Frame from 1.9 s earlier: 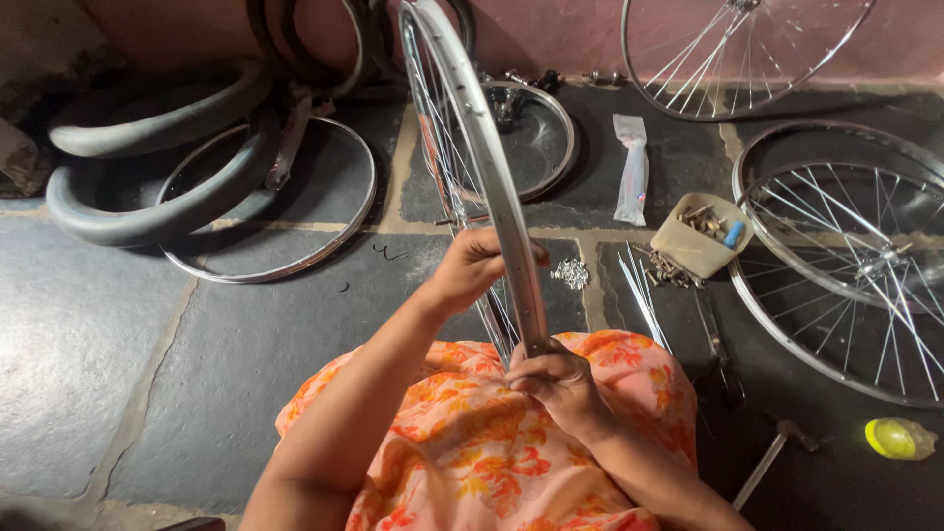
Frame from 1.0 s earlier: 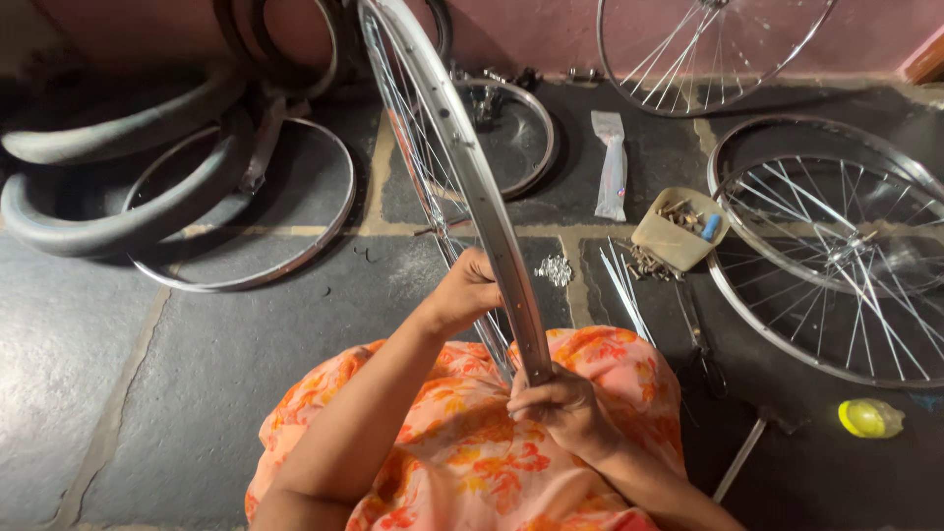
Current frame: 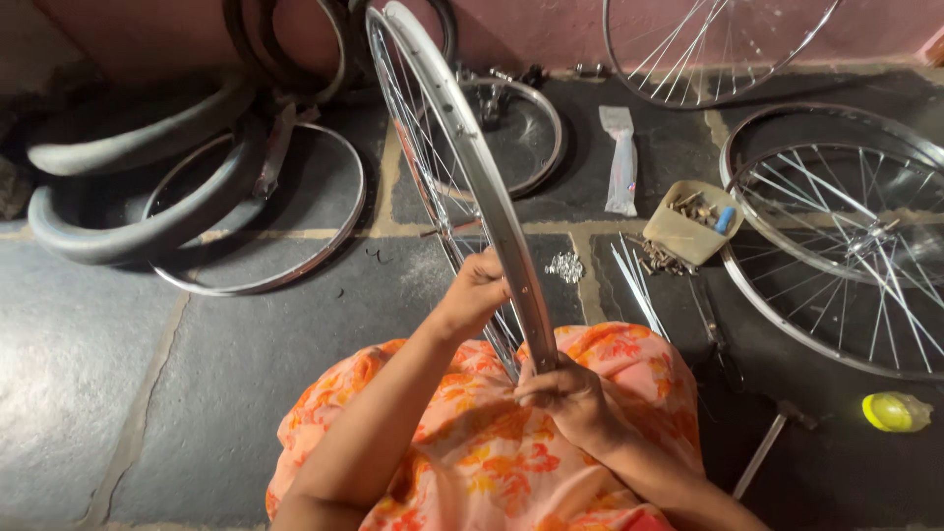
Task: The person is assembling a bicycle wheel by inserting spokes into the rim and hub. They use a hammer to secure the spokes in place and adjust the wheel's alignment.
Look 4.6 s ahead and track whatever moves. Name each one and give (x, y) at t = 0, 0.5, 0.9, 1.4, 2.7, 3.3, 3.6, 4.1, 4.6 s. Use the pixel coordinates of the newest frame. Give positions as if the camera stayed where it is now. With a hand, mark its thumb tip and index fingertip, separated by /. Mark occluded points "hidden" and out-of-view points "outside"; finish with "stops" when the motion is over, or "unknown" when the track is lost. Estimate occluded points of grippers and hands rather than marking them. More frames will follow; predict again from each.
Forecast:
right hand: (523, 402)/(523, 394) (606, 321)/(604, 306) (544, 291)/(536, 276) (537, 287)/(525, 272) (543, 311)/(523, 279) (543, 315)/(523, 282) (548, 312)/(523, 285) (556, 340)/(567, 295) (544, 354)/(552, 310)

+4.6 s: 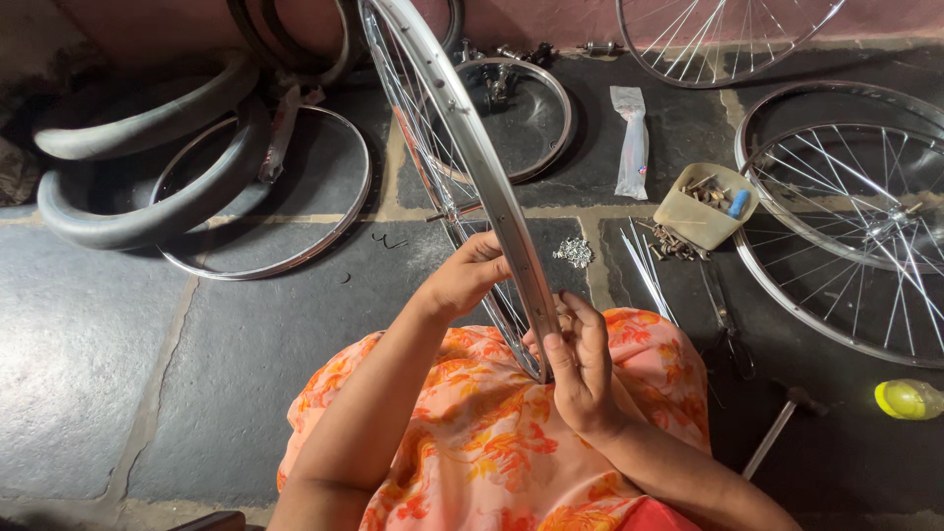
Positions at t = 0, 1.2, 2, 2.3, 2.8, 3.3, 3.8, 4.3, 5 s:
left hand: (517, 260)/(531, 262) (525, 259)/(539, 262) (509, 228)/(512, 218) (499, 213)/(509, 207) (477, 163)/(461, 118) (501, 166)/(482, 127) (501, 163)/(489, 117) (506, 171)/(484, 110) (506, 170)/(489, 112)
right hand: (553, 339)/(561, 295) (555, 337)/(560, 296) (557, 332)/(554, 303) (555, 332)/(550, 304) (555, 332)/(549, 304) (563, 326)/(556, 301) (501, 136)/(481, 106) (506, 137)/(485, 113) (501, 93)/(492, 94)

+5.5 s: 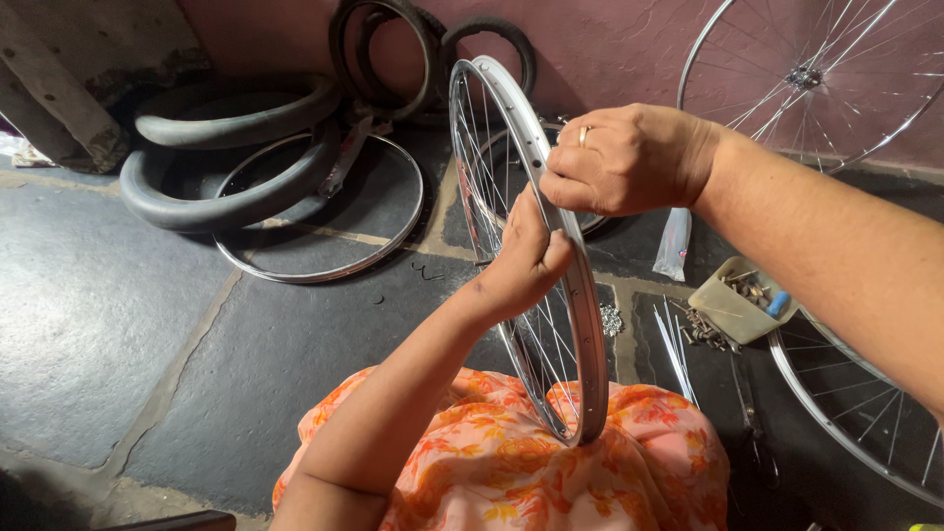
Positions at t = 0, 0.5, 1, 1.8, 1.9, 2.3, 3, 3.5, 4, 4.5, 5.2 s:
silver spoked bicycle wheel: (528, 254) (527, 253) (515, 234) (516, 242) (521, 246) (532, 250) stops
metal hammer: outside outside outside outside (813, 526) (764, 338) (666, 283) (667, 283) (663, 279) (662, 293) (671, 280)
left hand: (561, 236)/(552, 176) (554, 235)/(553, 183) (527, 235)/(526, 168) (537, 241)/(529, 170) (546, 241)/(539, 169) (568, 236)/(545, 160) (575, 233)/(547, 158) (576, 235)/(562, 160) stops
right hand: (568, 169)/(560, 170) (660, 261)/(658, 241) (694, 419)/(704, 424) outside (785, 523)/outside (745, 387)/(734, 347) (691, 286)/(657, 226) (691, 284)/(657, 227) (685, 285)/(654, 230) (683, 313)/(657, 251) (688, 303)/(665, 255)

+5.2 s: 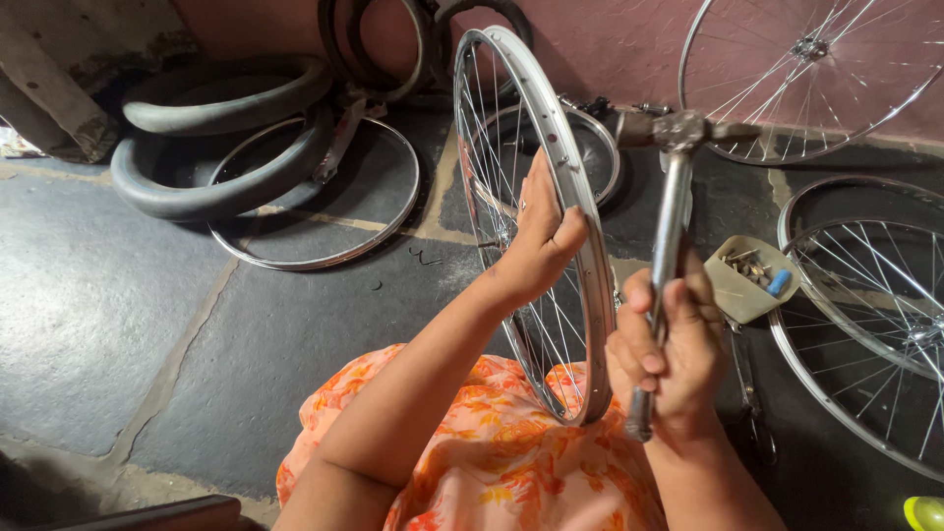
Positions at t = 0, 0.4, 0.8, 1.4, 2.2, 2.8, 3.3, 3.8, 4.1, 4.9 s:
metal hammer: (665, 251) (625, 260) (656, 275) (651, 296) (696, 254) (640, 261) (682, 254) (623, 269) (639, 270) (679, 272)
left hand: (577, 214)/(555, 139) (583, 217)/(566, 142) (579, 240)/(562, 161) (564, 270)/(547, 192) (571, 268)/(541, 186) (576, 268)/(550, 187) (576, 268)/(548, 189) (576, 272)/(558, 195) (577, 274)/(569, 202) (580, 276)/(550, 195)
right hand: (687, 281)/(663, 233) (646, 282)/(621, 228) (669, 332)/(654, 269) (648, 362)/(669, 315) (676, 345)/(713, 286) (637, 345)/(661, 286) (665, 341)/(699, 283) (622, 352)/(640, 293) (636, 348)/(654, 294) (662, 348)/(693, 293)

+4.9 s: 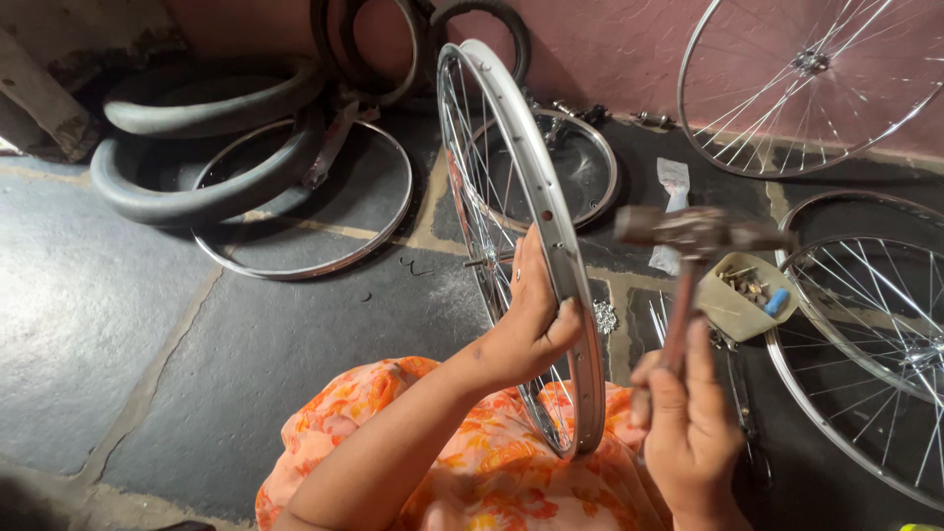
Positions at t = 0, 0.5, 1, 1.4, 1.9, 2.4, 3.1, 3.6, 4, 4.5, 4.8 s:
silver spoked bicycle wheel: (521, 254) (520, 252) (518, 252) (517, 252) (528, 252) (531, 250) (530, 250) (529, 250) (520, 236) (528, 242) (541, 245)
metal hammer: (680, 313) (644, 313) (729, 319) (782, 429) (789, 483) outside stops
left hand: (575, 301)/(544, 217) (573, 303)/(541, 220) (568, 302)/(537, 218) (577, 306)/(559, 232) (591, 310)/(576, 258) (600, 309)/(590, 247) (607, 328)/(585, 242) (608, 325)/(584, 235) (564, 288)/(564, 194) (554, 284)/(533, 199) (569, 306)/(575, 228)
right hand: (659, 380)/(692, 324) (632, 386)/(652, 329) (693, 387)/(735, 331) (766, 443)/(783, 424) (759, 516)/(776, 519) (716, 400)/(742, 381) (573, 272)/(600, 243) (571, 276)/(585, 244) (579, 227)/(561, 178) (555, 213)/(517, 180) (583, 225)/(561, 189)

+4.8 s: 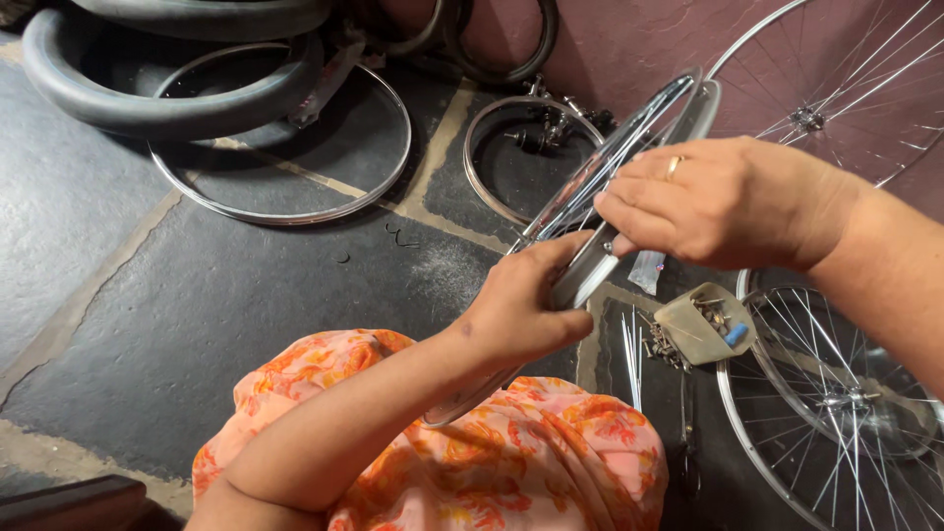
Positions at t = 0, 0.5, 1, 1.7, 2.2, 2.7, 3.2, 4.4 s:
silver spoked bicycle wheel: (568, 248) (574, 249) (575, 259) (521, 224) (532, 213) (553, 242) (569, 255) (556, 257)
left hand: (580, 314)/(598, 237) (564, 320)/(583, 239) (539, 322)/(572, 260) (446, 250)/(478, 198) (425, 214)/(471, 165) (521, 297)/(568, 201) (558, 335)/(554, 298) (549, 317)/(550, 264)
right hand: (621, 238)/(609, 197) (602, 242)/(614, 211) (588, 267)/(615, 248) (541, 217)/(529, 206) (567, 239)/(563, 227) (513, 246)/(527, 214) (542, 257)/(543, 243) (544, 247)/(542, 233)

